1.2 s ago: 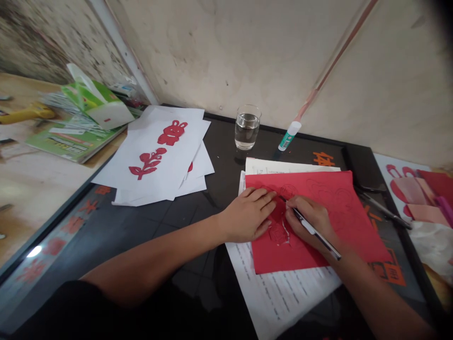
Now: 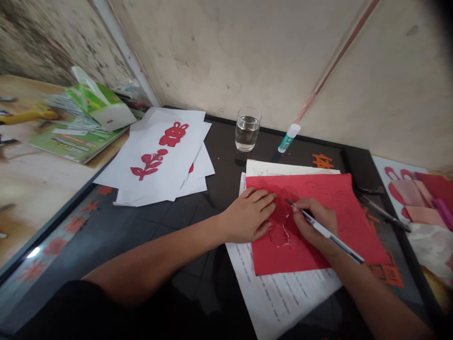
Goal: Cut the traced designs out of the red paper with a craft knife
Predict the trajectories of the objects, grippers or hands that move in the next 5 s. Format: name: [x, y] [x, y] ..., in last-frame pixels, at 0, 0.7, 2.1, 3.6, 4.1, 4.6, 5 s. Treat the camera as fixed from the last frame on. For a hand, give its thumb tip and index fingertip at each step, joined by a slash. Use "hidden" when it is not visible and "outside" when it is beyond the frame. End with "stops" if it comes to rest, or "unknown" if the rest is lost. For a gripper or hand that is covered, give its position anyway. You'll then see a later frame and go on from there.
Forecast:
craft knife: [326, 232] [340, 209] [341, 209] [337, 205] [326, 205] [322, 208] [320, 216]
left hand: [272, 224]/[276, 205] [270, 194]/[273, 181] [283, 191]/[283, 172] [279, 181]/[276, 184] [268, 187]/[261, 160] [267, 187]/[275, 171] [274, 202]/[280, 198]
right hand: [295, 208]/[295, 211] [312, 191]/[312, 190] [308, 196]/[307, 195] [305, 197]/[304, 196] [295, 198]/[292, 194] [293, 199]/[290, 197] [291, 202]/[288, 203]

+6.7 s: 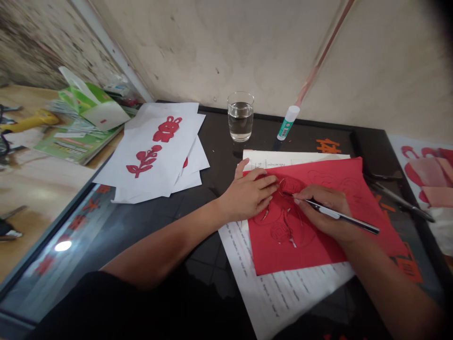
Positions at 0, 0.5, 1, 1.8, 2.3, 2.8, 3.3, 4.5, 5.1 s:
craft knife: [332, 213] [340, 211] [338, 202] [336, 200] [337, 196] [330, 196] [341, 192] [339, 194] [351, 189]
left hand: [272, 196]/[281, 190] [271, 201]/[282, 195] [276, 197]/[281, 196] [279, 190]/[279, 192] [270, 182]/[273, 185] [268, 179]/[272, 181] [276, 188]/[280, 189] [280, 197]/[280, 196] [282, 184]/[283, 184]
right hand: [298, 201]/[297, 202] [300, 200]/[300, 200] [299, 195]/[298, 196] [301, 193]/[300, 196] [301, 188]/[299, 187] [298, 187]/[295, 184] [305, 183]/[303, 182] [299, 193]/[300, 195] [313, 184]/[314, 183]

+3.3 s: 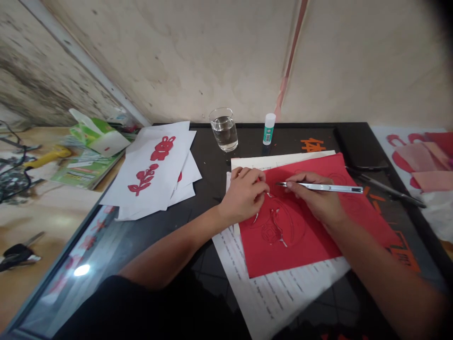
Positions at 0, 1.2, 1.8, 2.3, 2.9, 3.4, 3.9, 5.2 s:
craft knife: [321, 187] [320, 189] [329, 184] [319, 190] [313, 191] [321, 189] [323, 187] [346, 183]
left hand: [263, 190]/[267, 191] [269, 198]/[269, 198] [266, 186]/[267, 186] [213, 223]/[218, 224] [194, 235]/[197, 235] [257, 188]/[252, 178] [257, 189]/[251, 178] [274, 188]/[274, 169]
right hand: [288, 183]/[287, 182] [284, 192]/[285, 195] [295, 182]/[296, 182] [286, 188]/[287, 190] [284, 187]/[282, 185] [289, 183]/[287, 183] [290, 183]/[289, 186] [314, 171]/[314, 175]

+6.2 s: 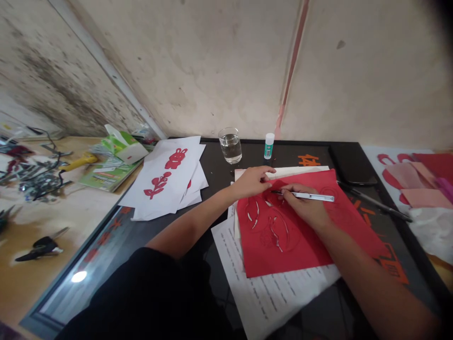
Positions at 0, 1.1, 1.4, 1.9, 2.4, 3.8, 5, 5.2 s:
craft knife: [306, 195] [306, 197] [312, 196] [325, 195] [313, 201] [307, 199] [328, 187] [363, 213]
red paper sheet with traced designs: [299, 222] [306, 228] [311, 229] [311, 232] [308, 228] hidden [295, 223] [283, 228]
left hand: [270, 184]/[277, 174] [273, 191]/[275, 174] [260, 199]/[259, 180] [253, 196]/[250, 178] [251, 200]/[247, 180] unknown
right hand: [282, 191]/[280, 193] [285, 194]/[282, 195] [290, 190]/[286, 191] [299, 186]/[294, 187] [287, 193]/[282, 193] [281, 193]/[279, 192] [302, 176]/[293, 179] [318, 201]/[313, 191]

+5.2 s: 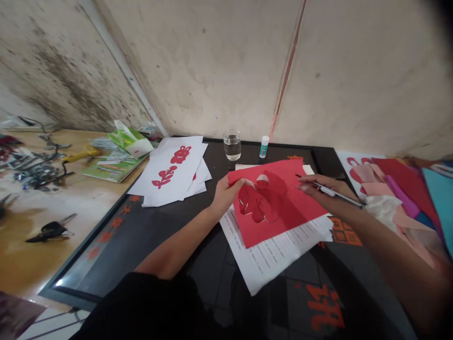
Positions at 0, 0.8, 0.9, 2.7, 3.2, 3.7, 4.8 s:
craft knife: [330, 192] [294, 274] [294, 273] [322, 227] [374, 254] hidden [380, 202]
red paper sheet with traced designs: [276, 200] [272, 217] [270, 216] [274, 259] [292, 254] [301, 217] [332, 215]
left hand: [246, 178]/[248, 182] [234, 190]/[234, 187] [241, 188]/[241, 187] [251, 236]/[262, 241] [257, 190]/[254, 194] [257, 210]/[259, 187] [279, 204]/[275, 204]
right hand: [301, 185]/[298, 180] [273, 264]/[266, 248] [273, 260]/[270, 239] [317, 220]/[310, 220] [348, 238]/[350, 229] unknown

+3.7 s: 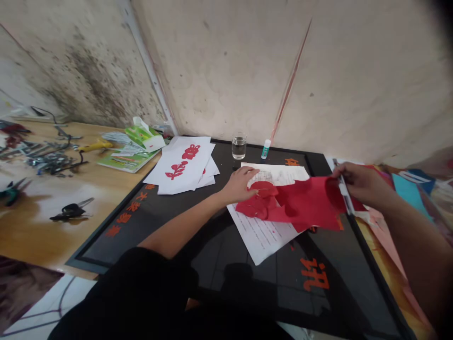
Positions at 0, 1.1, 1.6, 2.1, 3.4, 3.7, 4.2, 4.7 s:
craft knife: hidden [355, 192] [370, 207] hidden [290, 265] [289, 261] [286, 263] [300, 223]
red paper sheet with traced designs: [297, 203] [321, 202] [305, 226] [291, 234] [282, 236] [280, 235] [281, 246] [279, 245]
white printed sheet: [263, 230] [263, 230] [263, 230] [263, 230] [254, 255] [234, 203] stops
left hand: [261, 198]/[263, 180] [279, 193]/[276, 194] [290, 184]/[280, 186] [252, 202]/[253, 194] [247, 232]/[239, 201] [260, 283]/[265, 258] [264, 305]/[273, 279] [227, 237]/[221, 238]

